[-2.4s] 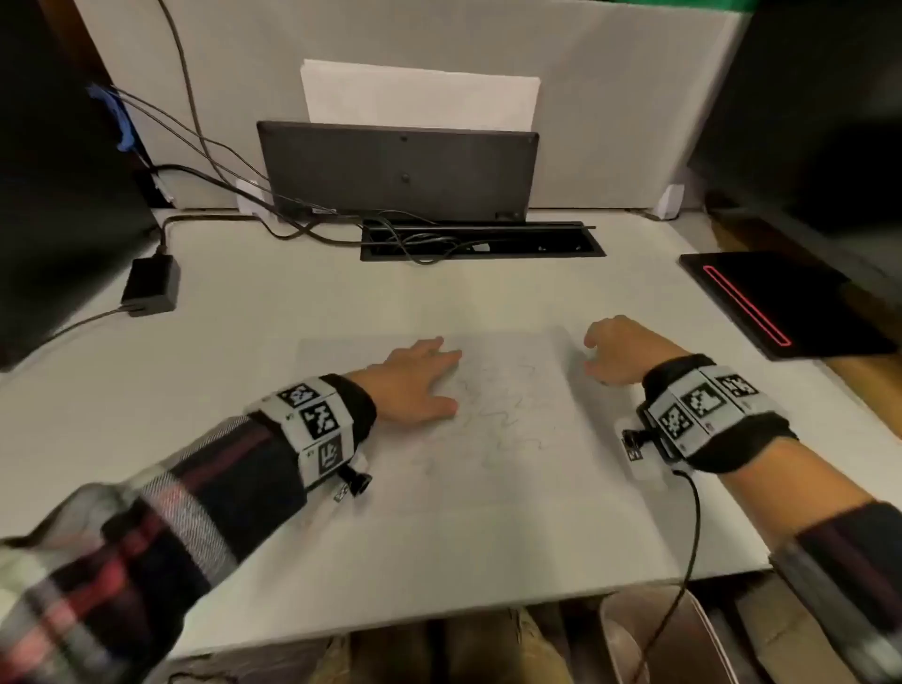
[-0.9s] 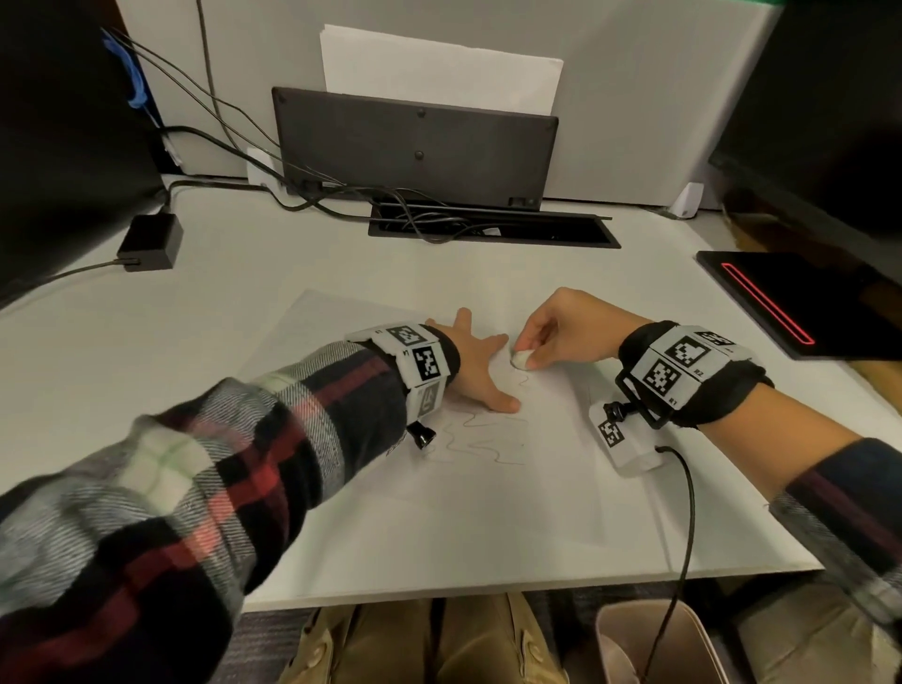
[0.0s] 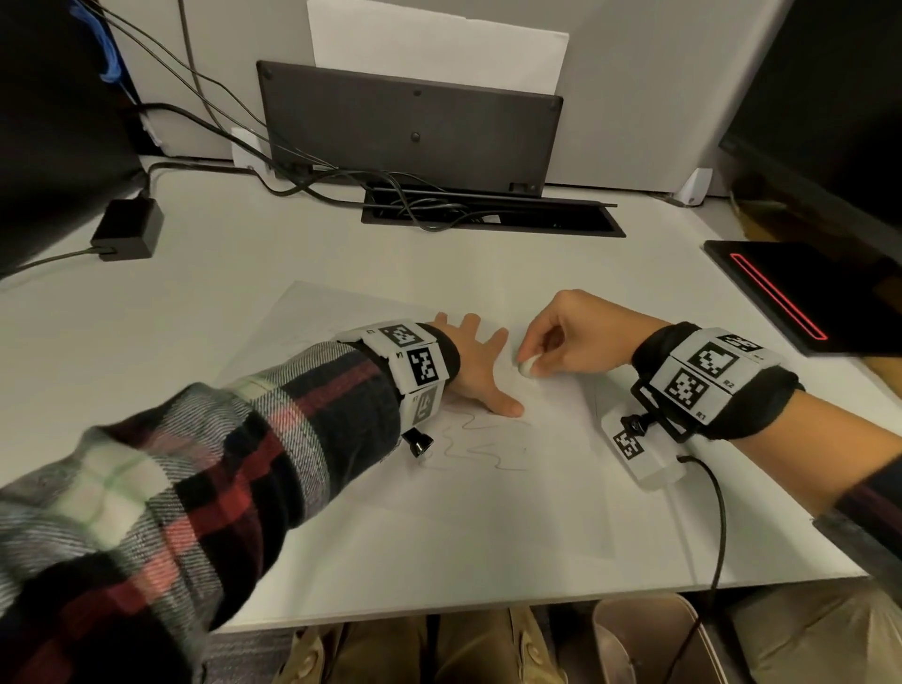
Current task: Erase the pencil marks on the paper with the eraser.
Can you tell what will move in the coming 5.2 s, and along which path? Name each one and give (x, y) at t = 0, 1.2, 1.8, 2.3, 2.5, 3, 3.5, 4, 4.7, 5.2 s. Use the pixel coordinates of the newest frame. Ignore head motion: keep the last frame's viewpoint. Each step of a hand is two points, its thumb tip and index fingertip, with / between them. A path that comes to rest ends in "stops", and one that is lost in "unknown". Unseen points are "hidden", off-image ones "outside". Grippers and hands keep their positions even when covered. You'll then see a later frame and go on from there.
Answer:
small white eraser: (528, 367) (517, 347) (514, 351) (513, 354) (524, 333) (517, 345) (515, 347) (522, 323) (504, 366) (503, 362)
left hand: (524, 414)/(503, 327) (521, 398)/(497, 322) (521, 401)/(498, 321) (522, 402)/(498, 321) (522, 400)/(498, 321) (518, 394)/(501, 320) (519, 400)/(504, 322) stops
right hand: (525, 368)/(515, 366) (510, 352)/(514, 345) (511, 352)/(507, 350) (509, 358)/(508, 355) (524, 336)/(522, 330) (513, 349)/(514, 347) (513, 349)/(510, 345) (518, 326)/(522, 324) (498, 365)/(497, 361) (499, 365)/(497, 361)

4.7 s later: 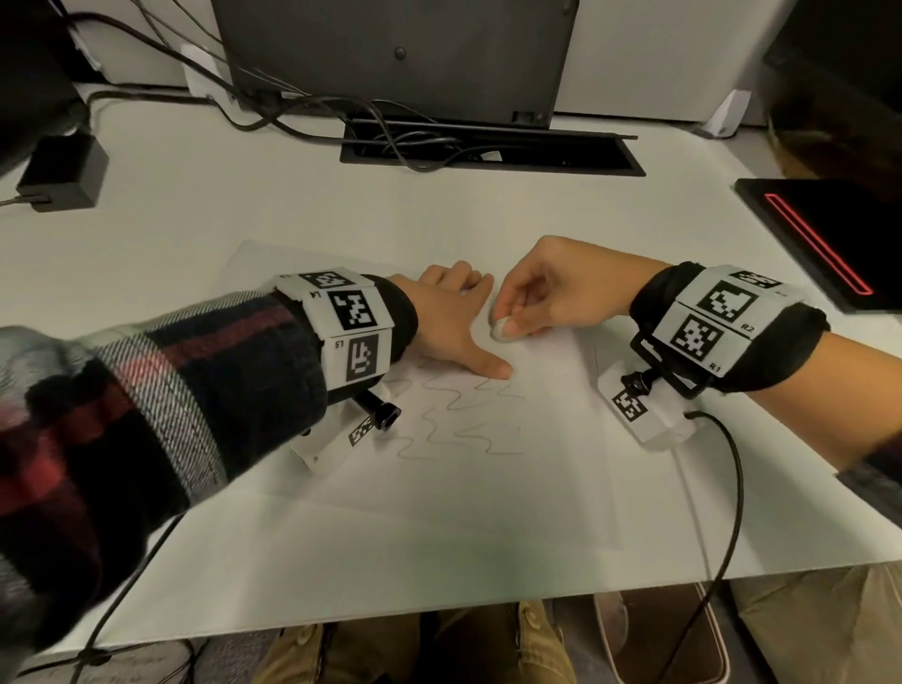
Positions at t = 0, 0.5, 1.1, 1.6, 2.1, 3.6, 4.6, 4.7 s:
white paper sheet with pencil scribbles: (403, 384) (403, 384) (405, 384) (384, 390) stops
small white eraser: (502, 330) (501, 325) (543, 292) (517, 311) (510, 343) (515, 364) (534, 367) (538, 354)
left hand: (511, 374)/(494, 276) (511, 373)/(489, 271) (465, 361)/(465, 270) (478, 369)/(472, 286) (502, 396)/(491, 293) (503, 400)/(490, 289) stops
right hand: (495, 329)/(494, 324) (496, 329)/(494, 325) (535, 295)/(545, 293) (512, 316)/(517, 311) (508, 350)/(500, 340) (509, 367)/(500, 355) (528, 367)/(523, 358) (533, 361)/(528, 352)

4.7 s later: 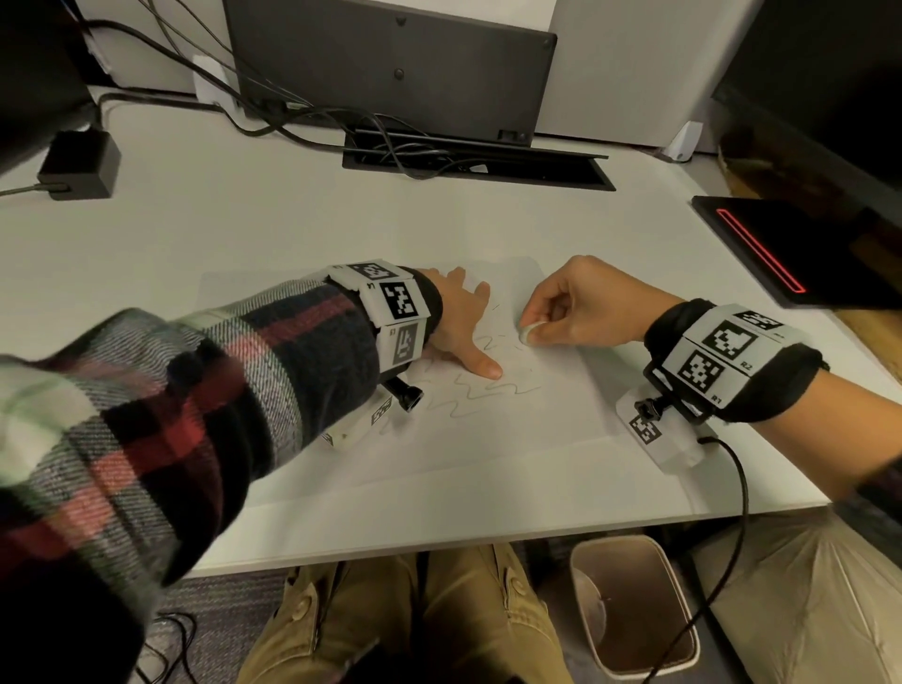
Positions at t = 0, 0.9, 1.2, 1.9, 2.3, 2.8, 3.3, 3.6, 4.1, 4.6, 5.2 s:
white paper sheet with pencil scribbles: (390, 368) (390, 368) (390, 368) (390, 368) (390, 368) (390, 368) (390, 368) (390, 368) (390, 368) (390, 368) (373, 425)
small white eraser: (528, 334) (499, 320) (498, 319) (498, 316) (508, 354) (521, 373) (516, 360) (515, 360) (516, 377) (521, 377) (503, 307)
left hand: (498, 375)/(483, 277) (499, 373)/(475, 276) (499, 372)/(475, 274) (497, 370)/(466, 283) (492, 388)/(472, 279) (501, 403)/(512, 297) (500, 410)/(518, 300) (501, 409)/(519, 301) (499, 405)/(507, 293) (497, 402)/(503, 290) (470, 356)/(451, 285)
right hand: (525, 340)/(520, 333) (494, 322)/(493, 314) (495, 325)/(491, 316) (497, 323)/(493, 314) (507, 358)/(500, 347) (521, 377)/(512, 367) (512, 364)/(507, 356) (512, 366)/(505, 356) (510, 381)/(506, 371) (516, 380)/(512, 370) (497, 310)/(500, 306)

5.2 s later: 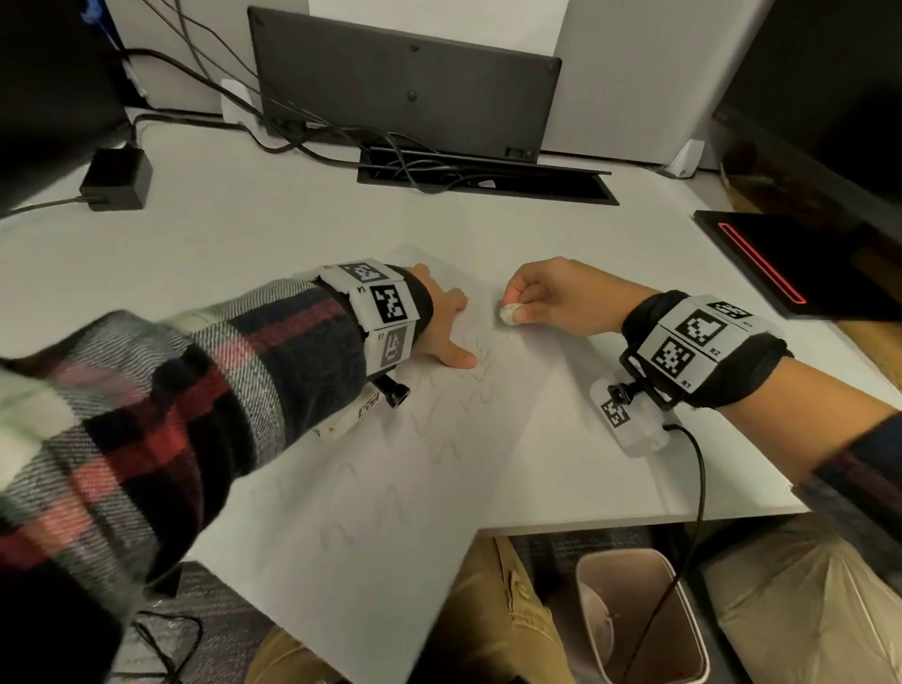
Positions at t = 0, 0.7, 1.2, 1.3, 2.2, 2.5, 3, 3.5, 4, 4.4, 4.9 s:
small white eraser: (509, 313) (499, 335) (497, 318) (496, 324) (487, 340) (485, 332) (482, 332) (476, 326) (480, 321) (491, 328) (489, 346)
left hand: (477, 359)/(459, 293) (498, 375)/(487, 285) (494, 382)/(487, 283) (496, 383)/(488, 284) (479, 375)/(477, 283) (479, 375)/(475, 280) (480, 375)/(475, 280) (478, 376)/(472, 282) (480, 373)/(468, 276) (480, 382)/(492, 294) (479, 396)/(492, 293)
right hand: (503, 315)/(506, 312) (494, 336)/(490, 333) (493, 315)/(490, 313) (492, 325)/(488, 322) (487, 343)/(479, 336) (485, 339)/(479, 334) (480, 339)/(474, 336) (472, 332)/(469, 327) (477, 329)/(480, 322) (488, 332)/(491, 328) (484, 352)/(486, 351)

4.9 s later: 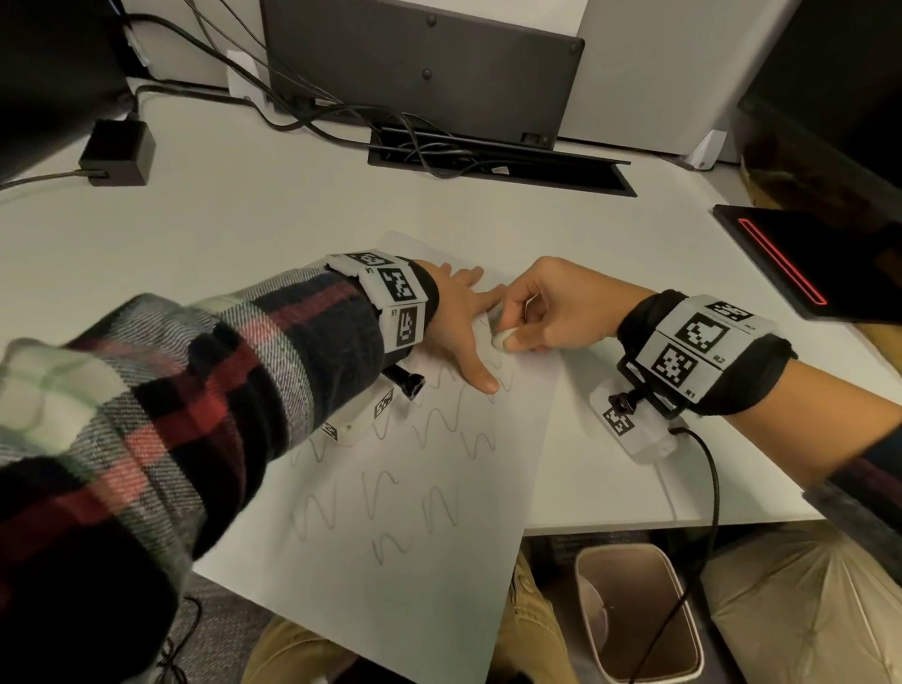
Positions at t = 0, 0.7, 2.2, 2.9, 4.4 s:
small white eraser: (505, 340) (499, 361) (509, 357) (509, 348) (480, 338)
left hand: (493, 391)/(507, 284) (494, 389)/(507, 288) (501, 407)/(515, 296) (499, 407)/(517, 297) (468, 367)/(477, 272)
right hand: (498, 346)/(501, 345) (495, 364)/(499, 362) (501, 364)/(502, 360) (503, 355)/(507, 352) (477, 340)/(468, 332)

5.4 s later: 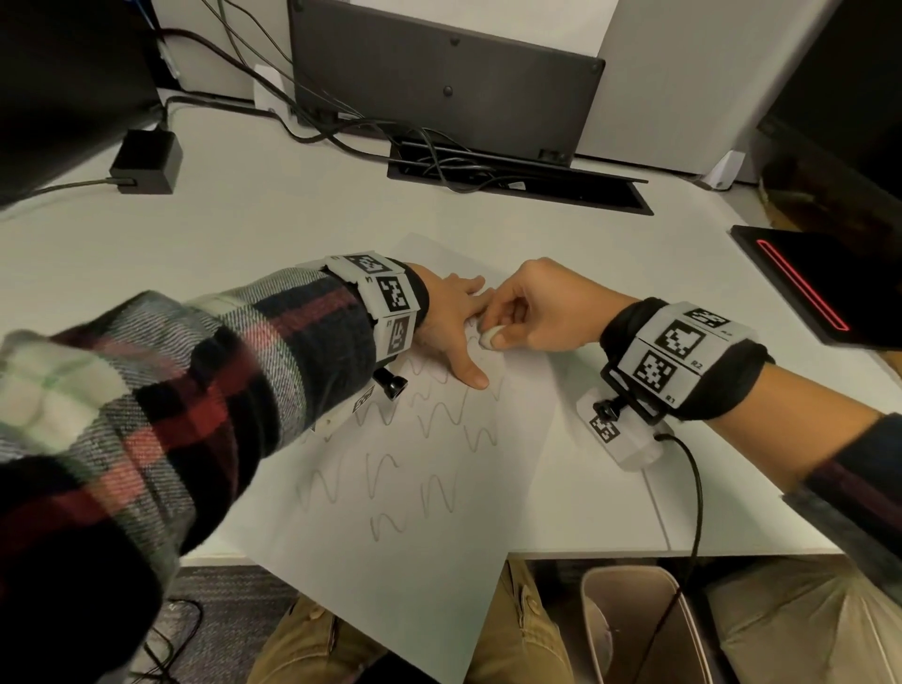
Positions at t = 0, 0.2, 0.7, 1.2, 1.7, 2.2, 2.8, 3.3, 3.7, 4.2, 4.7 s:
small white eraser: (489, 338) (487, 361) (486, 340) (497, 339) (516, 297) (492, 317) (486, 322) (488, 321) (493, 334) (498, 278) (464, 317)
left hand: (485, 386)/(499, 293) (484, 384)/(495, 297) (485, 390)/(500, 302) (483, 389)/(496, 290) (472, 373)/(472, 276) (484, 370)/(486, 281) (483, 374)/(483, 279) (484, 373)/(484, 279) (485, 373)/(483, 279) (459, 363)/(461, 270) (462, 362)/(459, 271)
right hand: (484, 345)/(478, 339) (485, 365)/(474, 358) (484, 347)/(475, 339) (493, 348)/(487, 338) (516, 303)/(511, 288) (487, 323)/(483, 313) (482, 326)/(478, 319) (485, 327)/(478, 319) (488, 334)/(482, 327) (497, 280)/(495, 266) (462, 321)/(456, 311)

